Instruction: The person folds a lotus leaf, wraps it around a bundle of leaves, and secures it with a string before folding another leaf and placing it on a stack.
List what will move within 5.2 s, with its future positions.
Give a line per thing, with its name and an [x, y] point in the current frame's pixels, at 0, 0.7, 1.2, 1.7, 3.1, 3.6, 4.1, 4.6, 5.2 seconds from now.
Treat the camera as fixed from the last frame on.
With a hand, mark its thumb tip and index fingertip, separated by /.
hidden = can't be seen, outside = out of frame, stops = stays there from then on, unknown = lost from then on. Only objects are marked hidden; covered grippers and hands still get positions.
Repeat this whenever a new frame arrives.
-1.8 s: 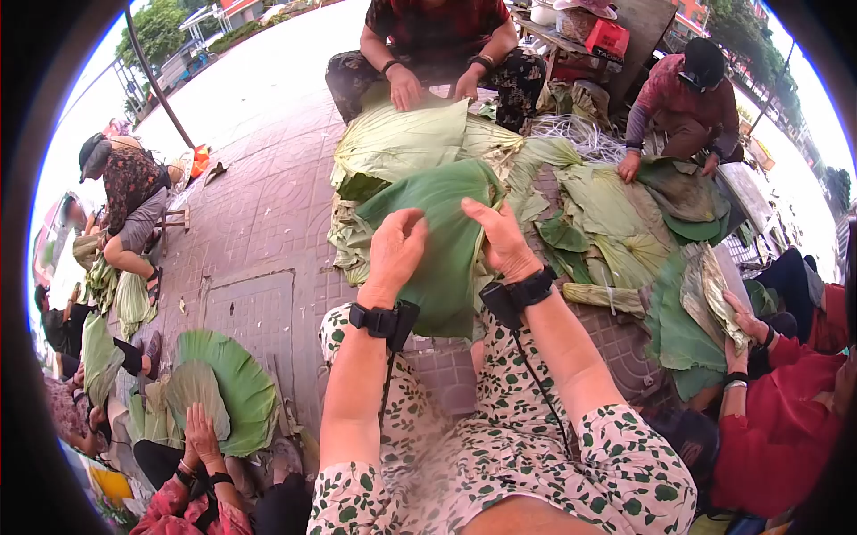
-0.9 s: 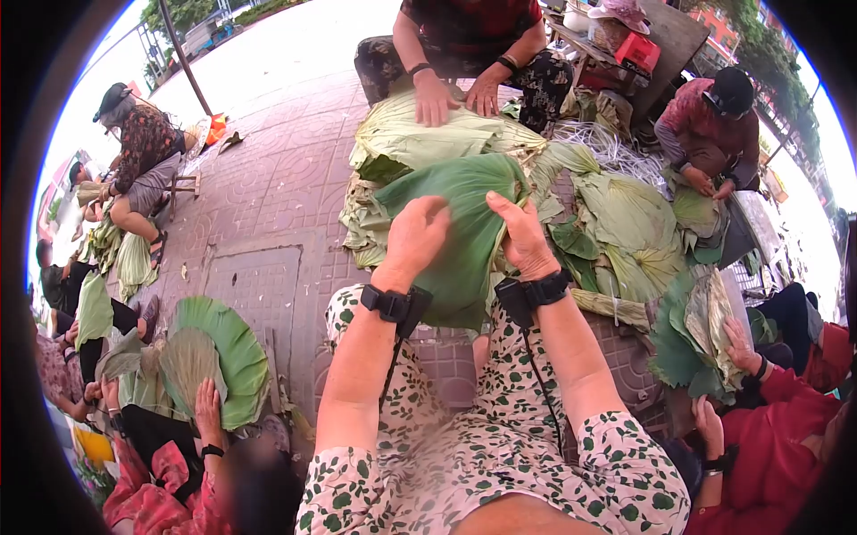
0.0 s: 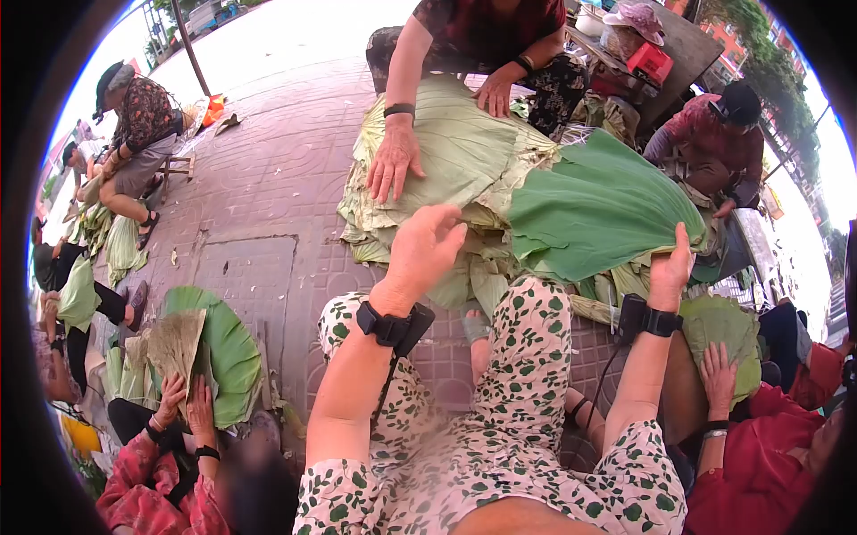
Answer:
folded green lotus leaf: [600, 211] [612, 84] [689, 231] [689, 231] [689, 231] hidden hidden hidden hidden
rolled bundle of lotus leaves: [490, 289] [490, 289] [490, 289] [490, 289] [490, 289] [490, 289] [490, 289] [530, 309] [550, 322]
left hand: [458, 227]/[453, 213] [462, 262]/[462, 243] [475, 269]/[475, 252] [525, 272]/[523, 264] [479, 322]/[478, 309] [467, 311]/[469, 298] [470, 324]/[477, 282] [461, 325]/[464, 283] [454, 322]/[465, 289]
right hand: [680, 224]/[681, 214] [577, 106]/[583, 81] [486, 210]/[480, 185] [543, 328]/[533, 318] [547, 405]/[543, 398] [537, 403]/[533, 388] [524, 395]/[514, 384] [526, 344]/[534, 329] [539, 357]/[543, 350]

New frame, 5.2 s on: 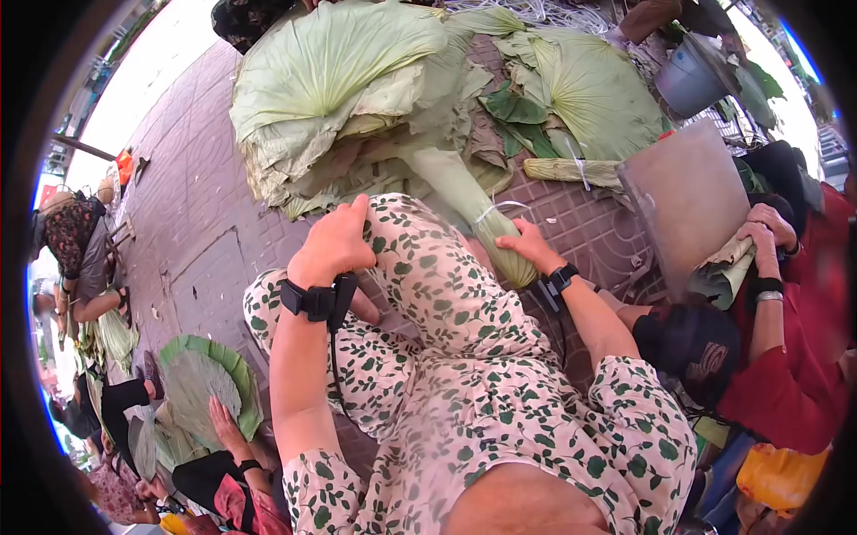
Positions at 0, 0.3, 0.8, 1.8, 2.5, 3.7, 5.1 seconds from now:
rolled bundle of lotus leaves: [475, 207] [480, 188] [362, 203] [369, 216] [385, 219] [410, 218] [401, 233]
white plastic string: [487, 213] [505, 173] [391, 224] [388, 243] [429, 221] [465, 208] [489, 192]
left hand: [362, 251]/[362, 210] [382, 209]/[364, 165] [415, 211]/[404, 184] [424, 234]/[411, 201] [437, 226]/[424, 202] [446, 223]/[430, 200] [394, 236]/[421, 214]
right hand: [500, 241]/[503, 230] [512, 215]/[508, 197] [418, 266]/[420, 228] [414, 214]/[400, 201] [452, 184]/[447, 178] [537, 156]/[531, 158] [539, 189]/[536, 191]

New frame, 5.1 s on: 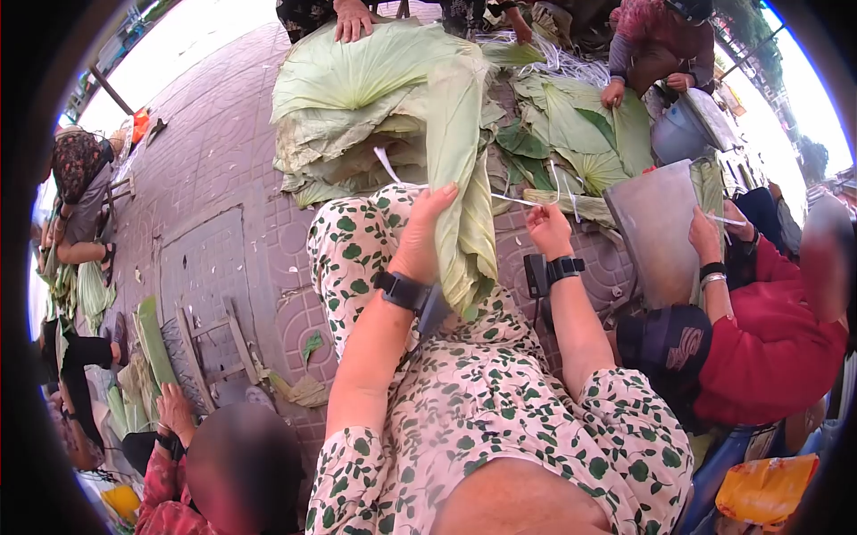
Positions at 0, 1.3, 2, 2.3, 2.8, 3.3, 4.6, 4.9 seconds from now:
rolled bundle of lotus leaves: [459, 181] [425, 169] [448, 142] [461, 168] [466, 171] [467, 178] [453, 145] [441, 153]
left hand: [450, 185]/[468, 180] [431, 183]/[439, 169] [460, 189]/[449, 172] [447, 188]/[448, 176] [449, 199]/[452, 183] [437, 191]/[452, 179] [506, 232]/[484, 192] [484, 220]/[478, 201]
right hand: [546, 204]/[543, 205] [532, 230]/[525, 222] [516, 218]/[518, 193] [533, 210]/[516, 197] [537, 218]/[519, 201] [529, 240]/[512, 207] [499, 225]/[505, 195] [496, 229]/[499, 200]

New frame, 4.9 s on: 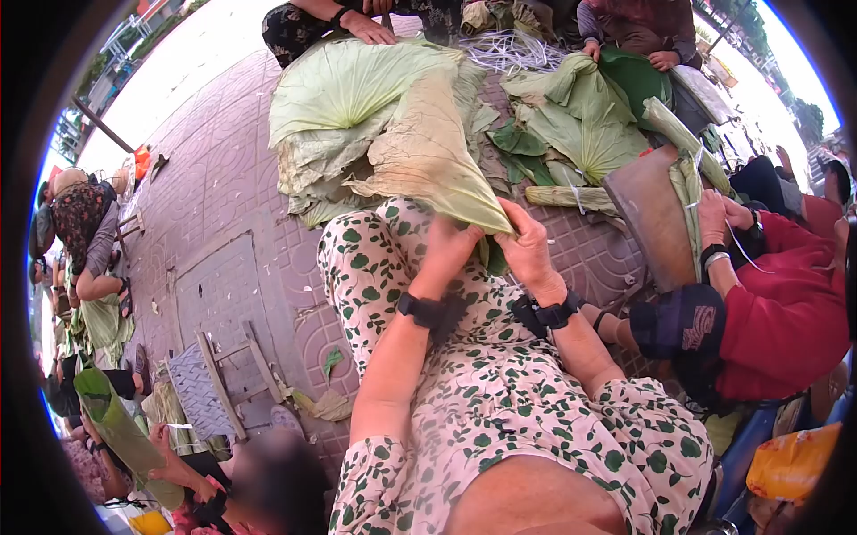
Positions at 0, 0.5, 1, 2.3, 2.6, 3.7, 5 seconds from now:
rolled bundle of lotus leaves: [435, 160] [488, 171] [470, 184] [491, 158] [482, 165] [476, 170] [461, 174]
left hand: [485, 221]/[477, 203] [441, 198]/[449, 190] [420, 191]/[437, 177] [461, 203]/[465, 191] [458, 206]/[466, 196] [470, 210]/[469, 199] [476, 212]/[476, 200]
right hand: [497, 228]/[496, 199] [532, 206]/[525, 190] [516, 225]/[506, 211] [526, 212]/[520, 190] [522, 212]/[514, 192] stops

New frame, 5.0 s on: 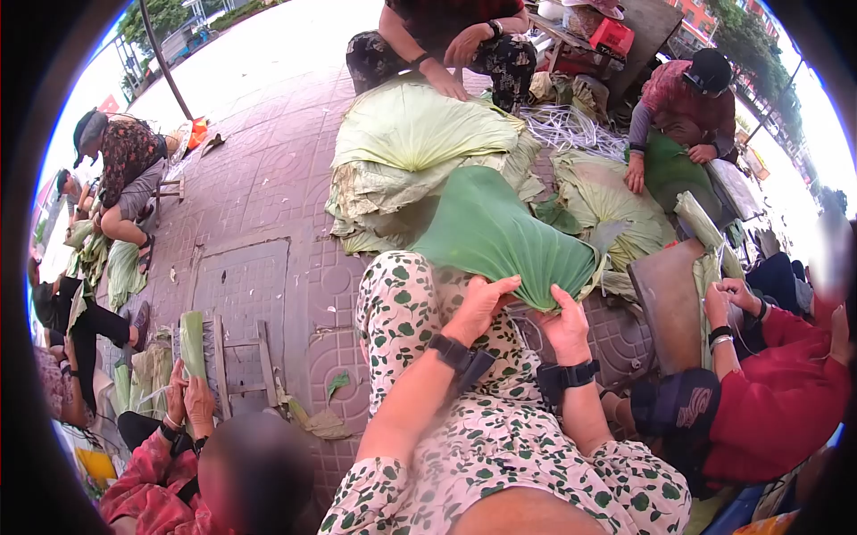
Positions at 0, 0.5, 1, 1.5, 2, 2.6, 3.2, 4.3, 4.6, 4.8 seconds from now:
rolled bundle of lotus leaves: [509, 241] [572, 243] [550, 277] [551, 279] [550, 278] [549, 279] [550, 281] hidden hidden [547, 283]
right hand: [555, 288]/[552, 271] [607, 278]/[612, 260] [566, 297]/[566, 282] stops

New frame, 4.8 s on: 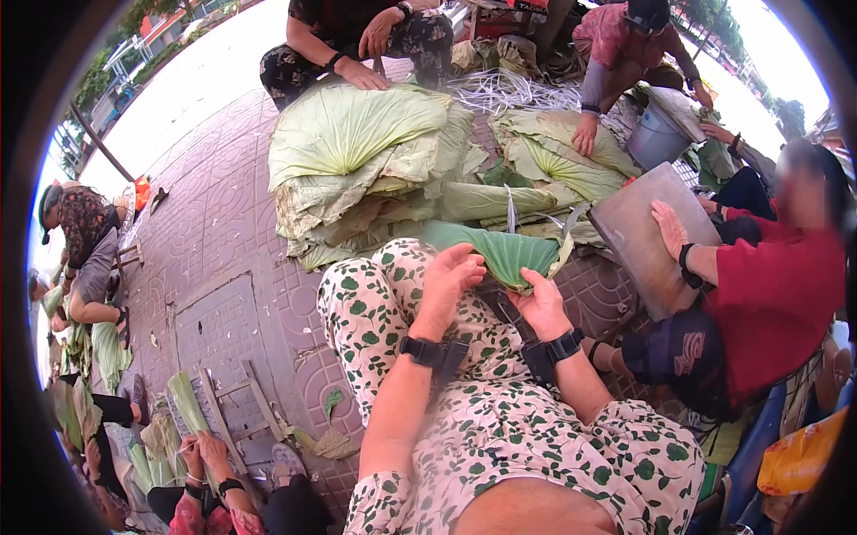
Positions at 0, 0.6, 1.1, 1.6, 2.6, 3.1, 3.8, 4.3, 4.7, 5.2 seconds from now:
rolled bundle of lotus leaves: [505, 253] [505, 253] [505, 253] [506, 252] [506, 254] [506, 253] [494, 257] [481, 250] [472, 236] [467, 234]

